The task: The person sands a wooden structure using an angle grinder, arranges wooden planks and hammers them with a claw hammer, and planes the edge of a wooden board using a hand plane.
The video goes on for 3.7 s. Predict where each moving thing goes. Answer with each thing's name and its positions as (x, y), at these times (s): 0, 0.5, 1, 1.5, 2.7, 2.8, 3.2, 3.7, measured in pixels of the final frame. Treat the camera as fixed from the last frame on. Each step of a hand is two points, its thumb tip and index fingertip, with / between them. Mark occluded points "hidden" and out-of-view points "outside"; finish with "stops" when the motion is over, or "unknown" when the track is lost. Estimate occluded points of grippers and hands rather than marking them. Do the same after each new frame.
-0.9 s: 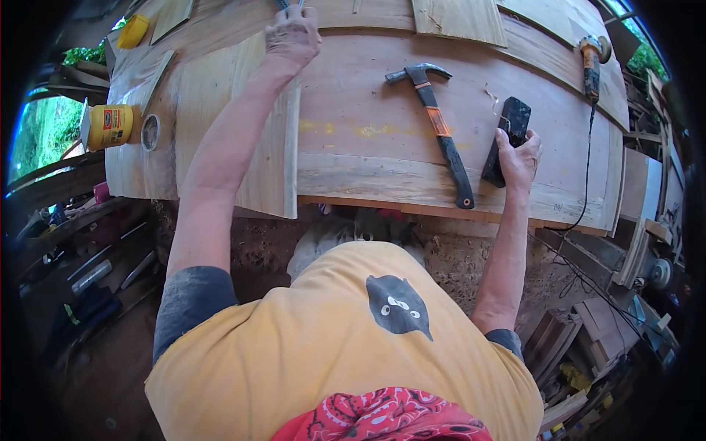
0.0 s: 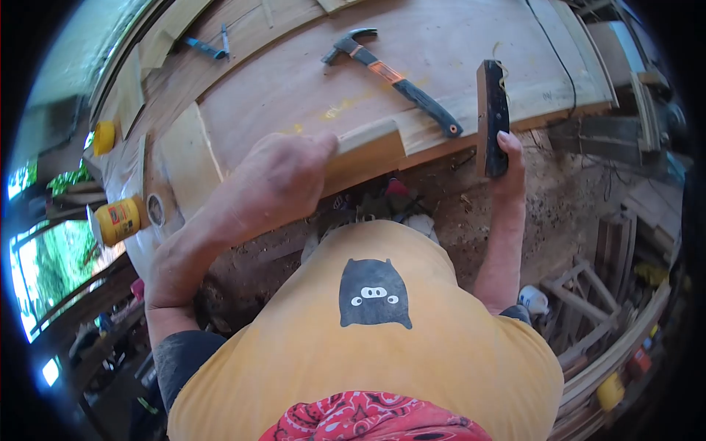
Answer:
black wooden hand plane: (492, 118) (454, 259) (433, 264) (437, 252) (432, 219) (435, 211) (434, 219) (428, 235)
light wooden board: (351, 158) (427, 258) (356, 191) (354, 189) (343, 191) (340, 190) (338, 189) (324, 183)
left hand: (312, 165)/(312, 156) (373, 238)/(432, 223) (362, 226)/(392, 209) (366, 222)/(392, 202) (340, 232)/(373, 210) (338, 234)/(373, 211) (341, 230)/(372, 207) (351, 233)/(372, 214)
right hand: (505, 132)/(490, 129) (460, 282)/(450, 260) (443, 277)/(432, 262) (449, 263)/(435, 252) (441, 216)/(420, 204) (446, 204)/(423, 193) (444, 211)/(422, 196) (438, 228)/(424, 216)

